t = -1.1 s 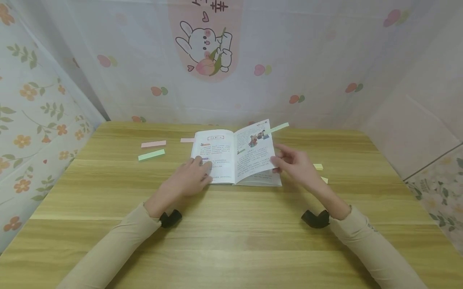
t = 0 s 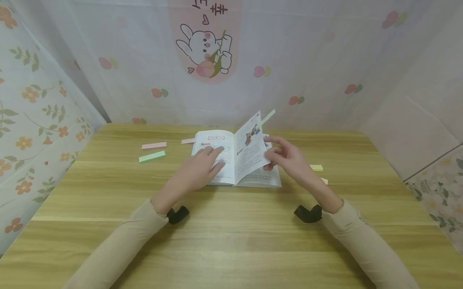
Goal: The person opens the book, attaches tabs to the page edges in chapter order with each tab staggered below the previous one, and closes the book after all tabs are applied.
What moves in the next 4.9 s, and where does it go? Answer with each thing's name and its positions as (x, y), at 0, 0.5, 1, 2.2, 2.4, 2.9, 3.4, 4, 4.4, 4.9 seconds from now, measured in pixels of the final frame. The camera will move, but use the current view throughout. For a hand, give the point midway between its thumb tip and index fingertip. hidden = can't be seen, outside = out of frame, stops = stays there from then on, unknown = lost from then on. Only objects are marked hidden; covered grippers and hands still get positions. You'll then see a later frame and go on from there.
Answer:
left hand: (226, 156) (233, 152) (241, 145) (242, 136) (235, 138) (230, 137) (219, 140) (208, 147) (204, 152) (200, 164)
right hand: (267, 147) (261, 142) (253, 145) (240, 151) (239, 152) (238, 157) (235, 160) (232, 163) stops

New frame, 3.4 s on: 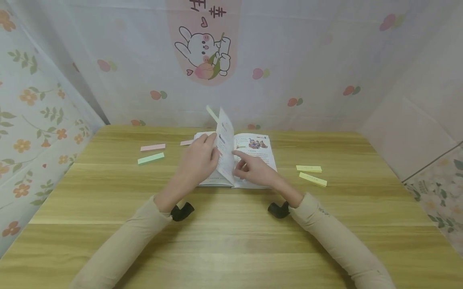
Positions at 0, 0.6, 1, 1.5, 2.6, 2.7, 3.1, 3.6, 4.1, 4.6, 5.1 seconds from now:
left hand: (218, 142) (207, 149) (203, 154) (199, 166) (196, 178) (197, 177) (205, 172) (210, 171) stops
right hand: (234, 162) (231, 165) (230, 167) (229, 168) (229, 169) (229, 169) (228, 170) (228, 169) (231, 166) (232, 159) (230, 146)

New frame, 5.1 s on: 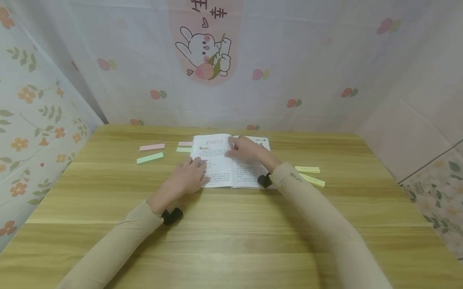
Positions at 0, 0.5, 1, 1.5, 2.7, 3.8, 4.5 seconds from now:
right hand: (229, 146) (229, 143) (227, 145) (227, 149) (227, 159) (230, 175) (231, 180)

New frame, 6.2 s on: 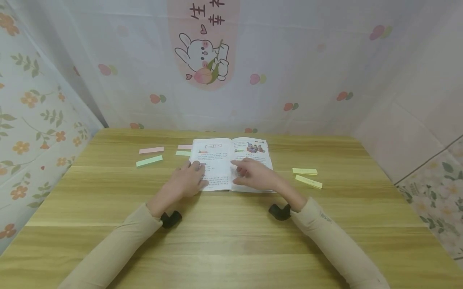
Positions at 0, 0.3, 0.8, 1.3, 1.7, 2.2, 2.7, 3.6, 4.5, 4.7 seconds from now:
right hand: (234, 173) (238, 170) (245, 164) (259, 161) (269, 156) (282, 152) (299, 153) (311, 163) (313, 174) (313, 174)

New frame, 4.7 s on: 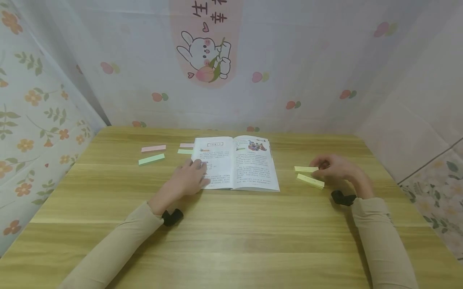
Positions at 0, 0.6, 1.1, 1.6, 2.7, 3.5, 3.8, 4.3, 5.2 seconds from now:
yellow sticky tab pad: (307, 169) (308, 165) (310, 156) (305, 149) (281, 149) (260, 161) (254, 165) (250, 167) (248, 168)
left hand: (209, 172) (210, 171) (208, 169) (214, 156) (232, 156) (243, 162) (245, 166) (245, 171) (244, 171)
right hand: (315, 172) (316, 168) (319, 160) (315, 152) (292, 154) (272, 164) (265, 168) stops

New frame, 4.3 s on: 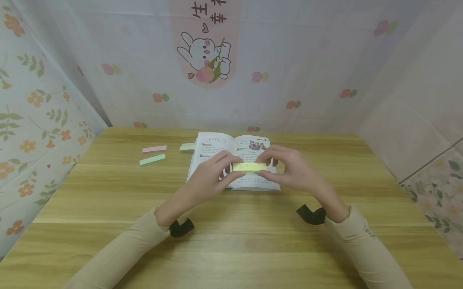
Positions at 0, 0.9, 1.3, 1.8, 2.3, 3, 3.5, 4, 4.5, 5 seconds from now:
yellow sticky tab pad: (250, 167) (247, 167) (247, 166) (247, 166) (240, 160) (224, 157) (214, 155) (203, 154) (188, 153) (176, 153)
single yellow sticky tab: hidden hidden hidden hidden (251, 160) (254, 153) (257, 151) stops
left hand: (245, 171) (244, 171) (243, 169) (241, 169) (235, 162) (220, 159) (209, 157) (197, 155) (184, 153) (171, 153)
right hand: (262, 170) (263, 169) (263, 170) (262, 171) (268, 164) (272, 158) stops

